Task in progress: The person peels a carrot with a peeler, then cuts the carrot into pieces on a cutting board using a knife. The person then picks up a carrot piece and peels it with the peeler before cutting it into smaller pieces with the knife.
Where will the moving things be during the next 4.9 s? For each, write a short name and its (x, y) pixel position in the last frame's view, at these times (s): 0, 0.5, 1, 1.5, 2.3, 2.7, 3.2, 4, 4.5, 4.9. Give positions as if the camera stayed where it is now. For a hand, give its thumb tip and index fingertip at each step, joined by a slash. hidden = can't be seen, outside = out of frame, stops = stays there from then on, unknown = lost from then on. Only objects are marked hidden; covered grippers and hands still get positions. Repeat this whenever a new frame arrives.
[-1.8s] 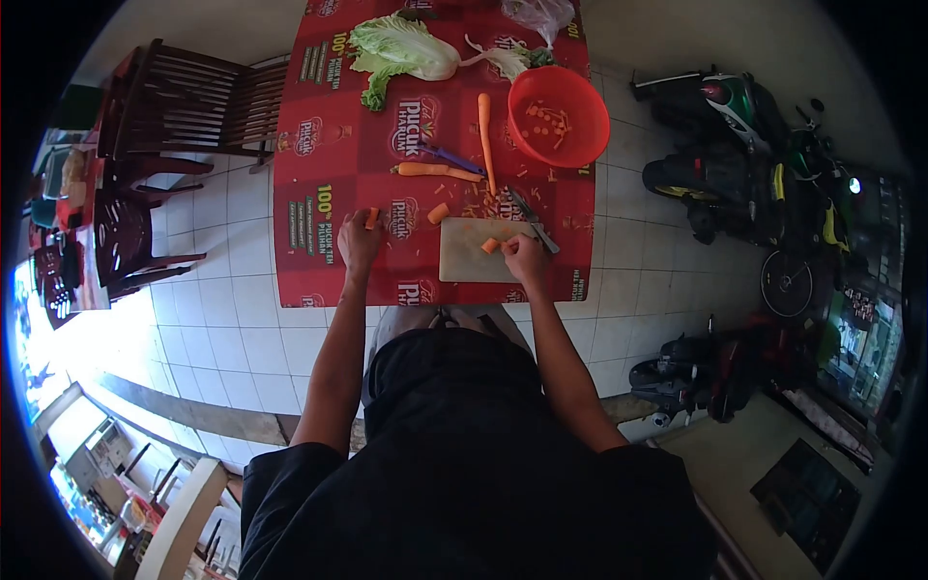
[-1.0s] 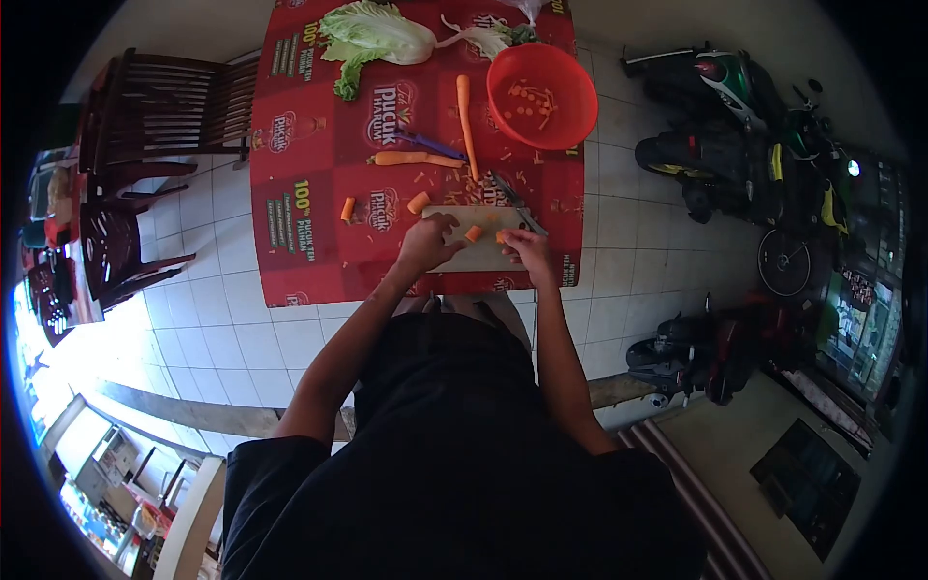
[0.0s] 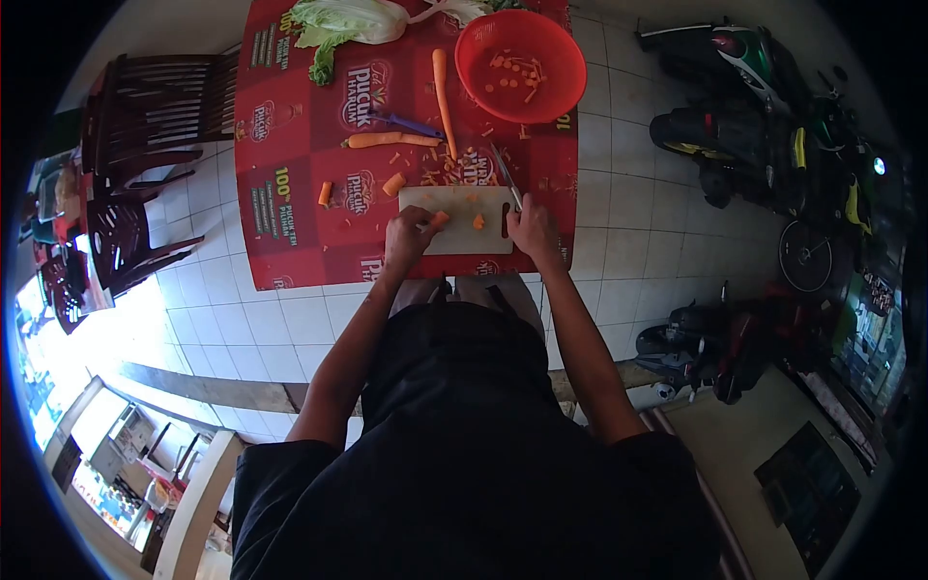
kitchen knife: (512, 184) (470, 237) (458, 245) (460, 244) (456, 237) (456, 239) stops
right hand: (513, 210)/(524, 208) (482, 260)/(486, 264) (464, 268)/(468, 262) (466, 266)/(469, 254) (462, 260)/(472, 259) (461, 260)/(471, 259) (470, 267)/(480, 267) (466, 269)/(476, 269) (463, 266)/(474, 267) (463, 265)/(473, 256)

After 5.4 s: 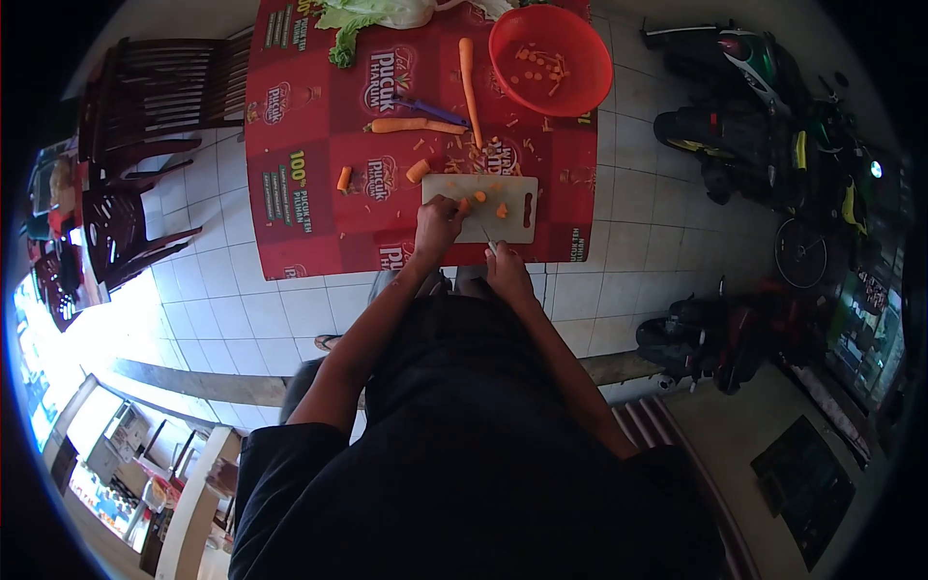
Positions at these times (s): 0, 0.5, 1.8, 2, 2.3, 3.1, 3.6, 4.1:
right hand: (487, 250)/(496, 251) (484, 246)/(494, 247) (487, 250)/(494, 252) (484, 251)/(492, 248) (484, 251)/(491, 247) (480, 242)/(490, 248) (482, 244)/(491, 248) (492, 255)/(492, 271)

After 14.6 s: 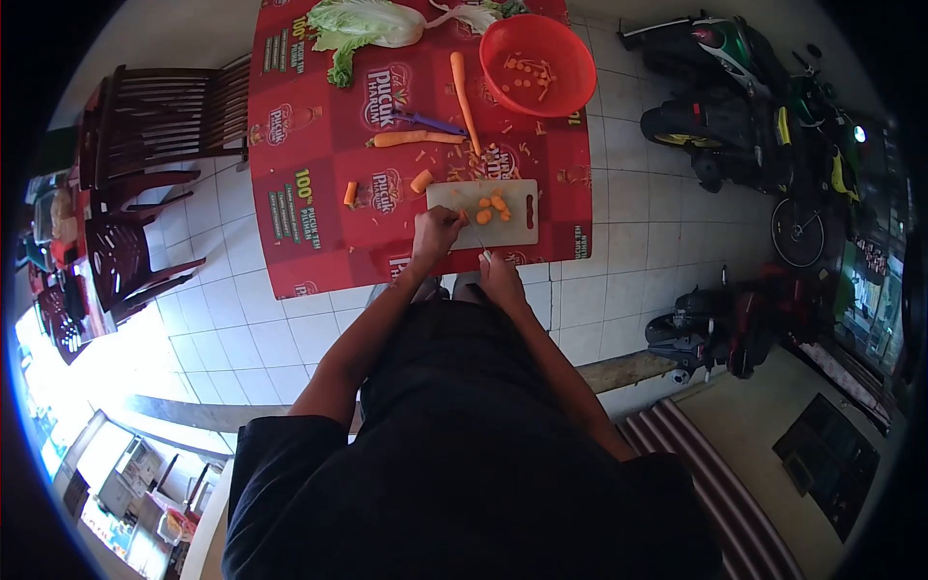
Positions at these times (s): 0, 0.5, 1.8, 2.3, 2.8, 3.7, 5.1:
kitchen knife: (480, 244) (478, 238) (479, 242) (480, 244) (479, 242) (486, 250) (505, 245)
right hand: (481, 256)/(490, 264) (479, 252)/(486, 256) (481, 260)/(489, 269) (481, 259)/(489, 267) (480, 256)/(489, 266) (486, 261)/(494, 271) (511, 264)/(523, 265)

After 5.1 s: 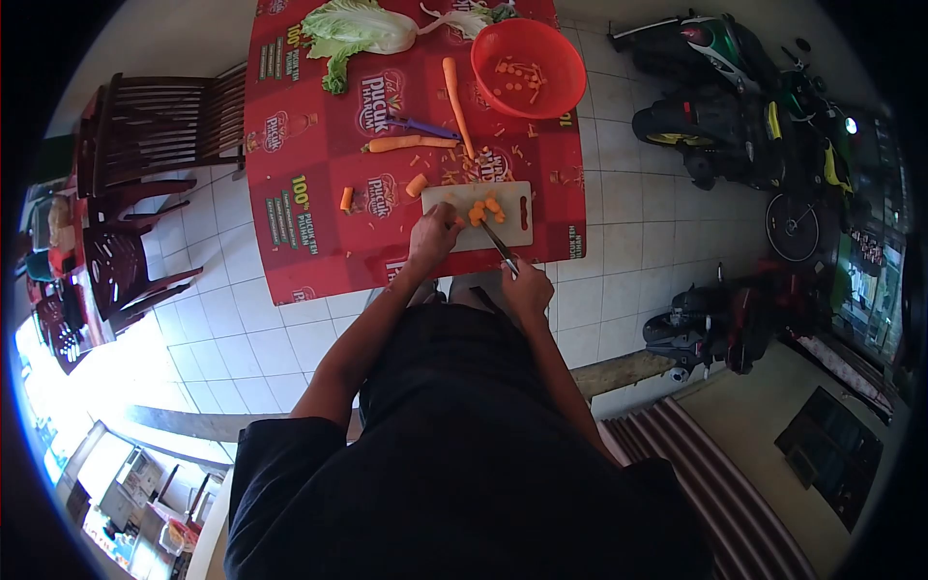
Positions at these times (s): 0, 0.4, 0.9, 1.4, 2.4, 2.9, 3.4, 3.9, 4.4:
kitchen knife: (500, 246) (483, 247) (481, 249) (477, 244) (480, 249) (480, 249) (478, 247) (487, 255) (494, 247)
right hand: (507, 265)/(518, 266) (483, 262)/(490, 267) (480, 262)/(489, 271) (478, 260)/(487, 270) (481, 263)/(489, 272) (480, 261)/(490, 272) (478, 260)/(488, 271) (488, 265)/(497, 274) (496, 258)/(508, 268)

